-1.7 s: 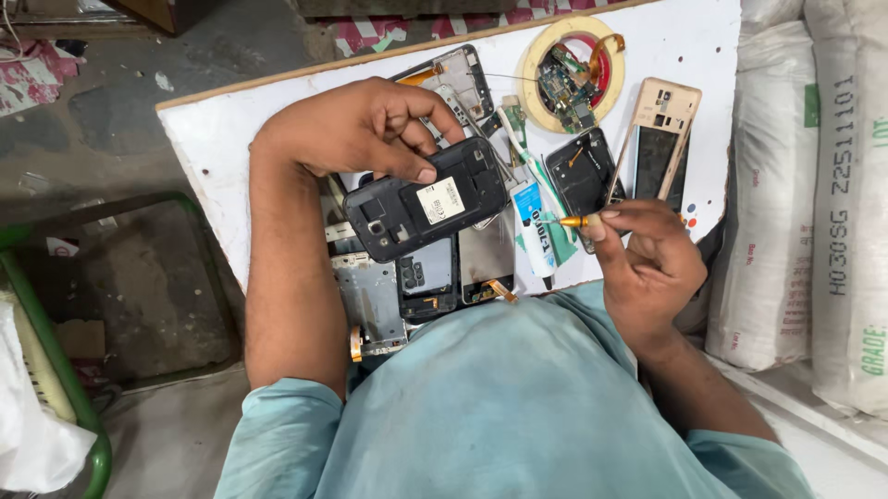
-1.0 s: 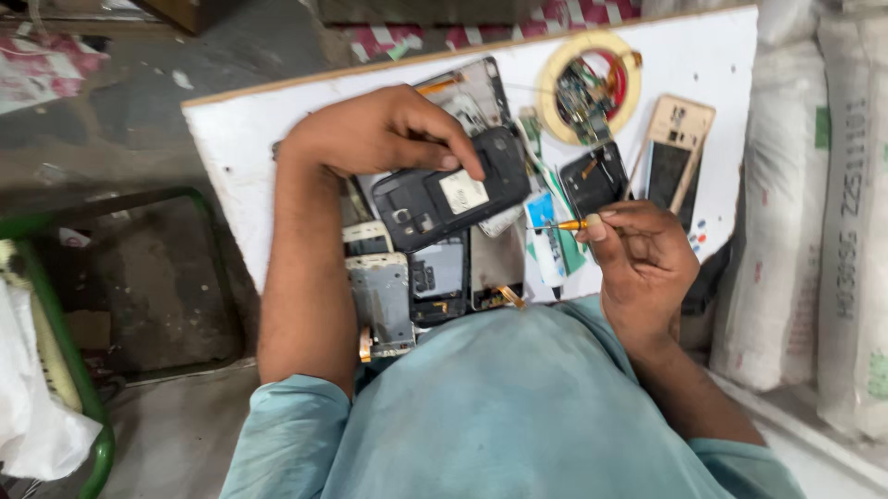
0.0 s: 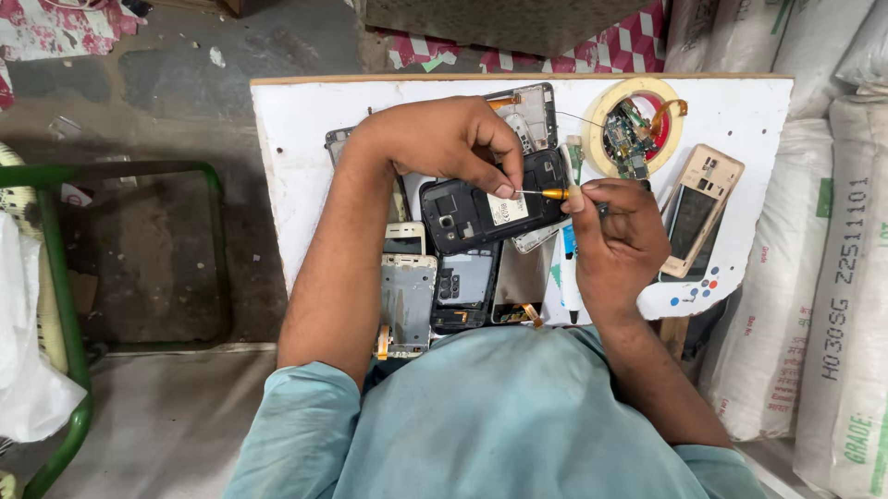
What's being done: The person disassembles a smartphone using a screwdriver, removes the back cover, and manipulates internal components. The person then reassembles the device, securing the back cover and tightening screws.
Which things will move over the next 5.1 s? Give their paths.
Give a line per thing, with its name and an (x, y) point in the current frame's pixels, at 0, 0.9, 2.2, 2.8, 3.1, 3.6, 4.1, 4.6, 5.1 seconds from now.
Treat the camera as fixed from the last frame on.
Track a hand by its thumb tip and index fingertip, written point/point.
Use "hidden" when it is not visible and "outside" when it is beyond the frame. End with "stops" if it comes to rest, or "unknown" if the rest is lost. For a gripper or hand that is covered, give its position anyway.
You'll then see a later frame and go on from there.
right hand: (578, 200)/(592, 192) (571, 205)/(589, 200) (558, 198)/(576, 195) (568, 205)/(586, 206) (564, 201)/(583, 205) (563, 198)/(581, 201) (558, 199)/(576, 203) (547, 204)/(564, 205) (555, 200)/(567, 201)

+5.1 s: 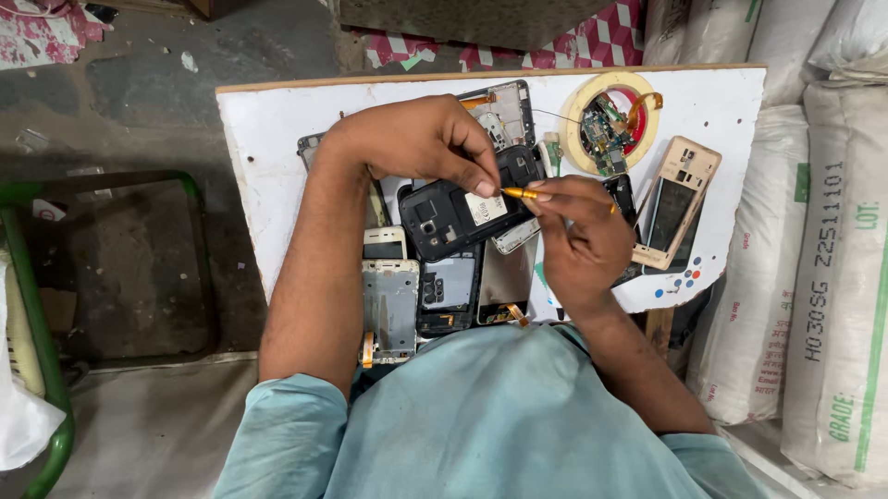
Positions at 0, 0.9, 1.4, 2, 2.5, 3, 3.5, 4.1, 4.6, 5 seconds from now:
gold precision screwdriver: (547, 198) (626, 222) (612, 230) (607, 237) (602, 240) (596, 239) (593, 238) (573, 241) (563, 238) (564, 236)
left hand: (491, 191)/(494, 188) (483, 189)/(491, 157) (487, 189)/(513, 153) (483, 195)/(513, 159) stops
right hand: (534, 199)/(545, 200) (621, 218)/(737, 200) (604, 231)/(675, 210) (595, 237)/(665, 214) (590, 240)/(660, 214) (585, 240)/(650, 216) (582, 238)/(643, 217) (568, 242)/(600, 220) (557, 236)/(576, 220) (548, 230)/(577, 207)

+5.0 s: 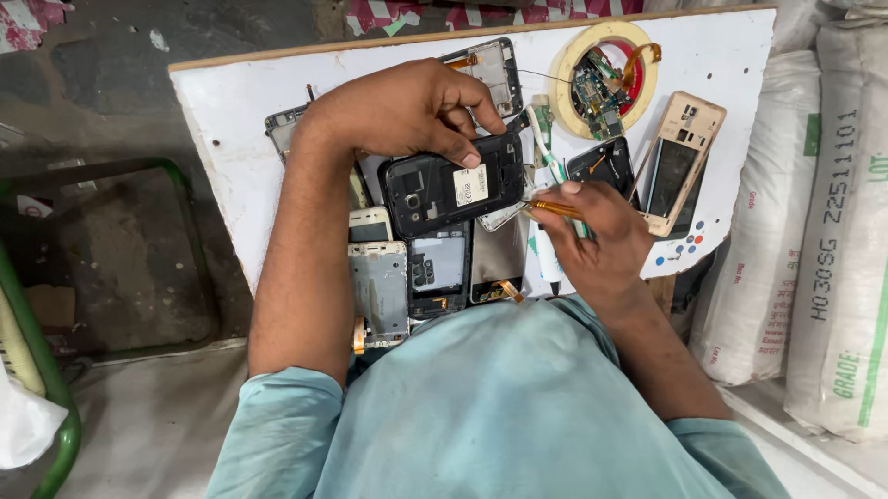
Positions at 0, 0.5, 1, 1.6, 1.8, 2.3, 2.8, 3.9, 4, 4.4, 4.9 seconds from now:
gold precision screwdriver: (555, 209) (560, 206) (549, 201) (534, 204) (543, 201) (554, 200) (547, 207) (555, 221) (551, 228) (546, 222) (548, 221)
right hand: (538, 203)/(566, 178) (533, 203)/(587, 176) (553, 203)/(569, 183) (532, 211)/(553, 189) (527, 202)/(561, 175) (544, 206)/(581, 168) (537, 211)/(568, 193) (550, 216)/(584, 195) (540, 220)/(575, 203) (535, 221)/(557, 201) (537, 219)/(564, 194)

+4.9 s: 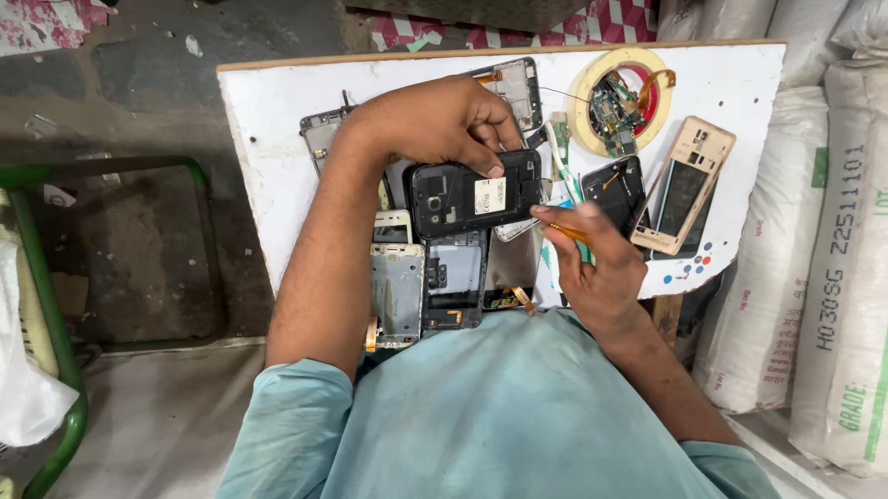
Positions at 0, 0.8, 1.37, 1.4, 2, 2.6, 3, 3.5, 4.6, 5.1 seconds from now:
right hand: (551, 228)/(581, 204) (555, 230)/(569, 216) (544, 232)/(572, 226) (547, 235)/(571, 228) (555, 235)/(572, 234) (558, 226)/(580, 209) (558, 232)/(589, 224) (558, 226)/(578, 218) (550, 224)/(569, 223) (559, 214)/(582, 206)

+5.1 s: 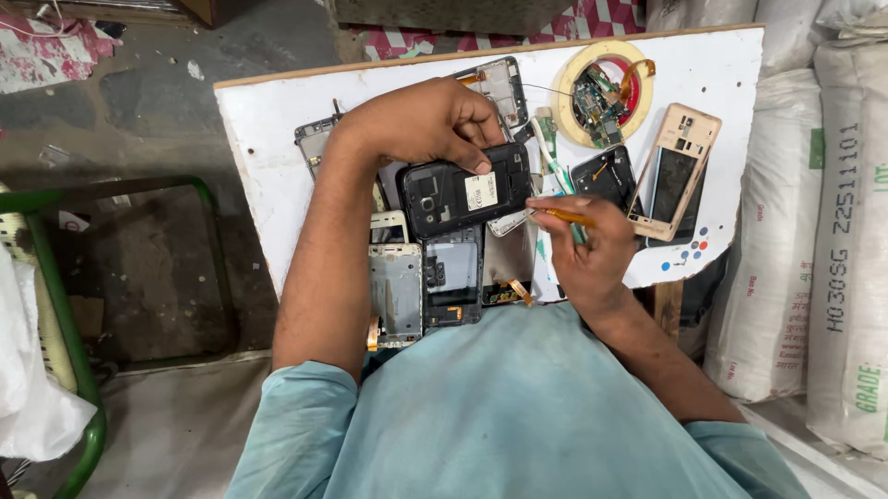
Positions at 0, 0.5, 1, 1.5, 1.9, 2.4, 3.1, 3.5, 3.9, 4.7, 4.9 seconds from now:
gold precision screwdriver: (563, 215) (559, 212) (556, 214) (560, 213) (564, 210) (684, 204) (666, 210) (667, 216) (680, 223) (569, 208) (567, 208)
left hand: (490, 175)/(503, 150) (490, 174)/(504, 146) (489, 176)/(503, 148) (488, 173)/(501, 146) (476, 170)/(491, 149) (473, 167)/(491, 147) (474, 169)/(493, 145) (476, 171)/(494, 145) (476, 171)/(504, 137) (484, 176)/(506, 143) (484, 175)/(507, 144)
right hand: (550, 204)/(570, 194) (555, 208)/(561, 197) (554, 209)/(569, 202) (551, 208)/(564, 196) (555, 212)/(590, 188) (670, 198)/(726, 177) (647, 202)/(691, 186) (653, 208)/(698, 195) (667, 219)/(728, 204) (565, 200)/(604, 166) (562, 199)/(600, 166)

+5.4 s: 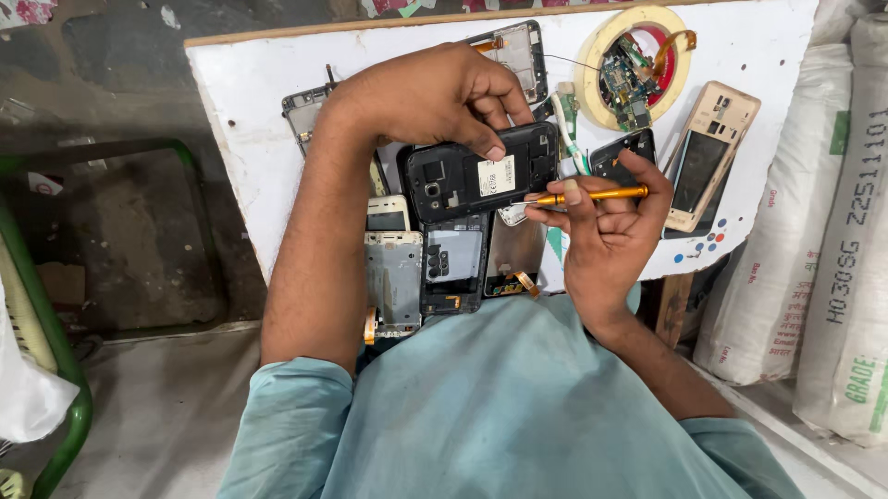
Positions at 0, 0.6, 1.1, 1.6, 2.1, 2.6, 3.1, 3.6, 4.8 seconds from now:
gold precision screwdriver: (581, 197) (581, 197) (582, 197) (583, 198) (584, 199) (581, 196) (584, 196) (582, 200) (562, 225)
right hand: (575, 188)/(624, 154) (578, 188)/(626, 156) (576, 187)/(624, 155) (579, 188)/(625, 157) (580, 188)/(628, 156) (576, 188)/(624, 154) (579, 186)/(627, 154) (578, 191)/(628, 160) (550, 224)/(593, 206)

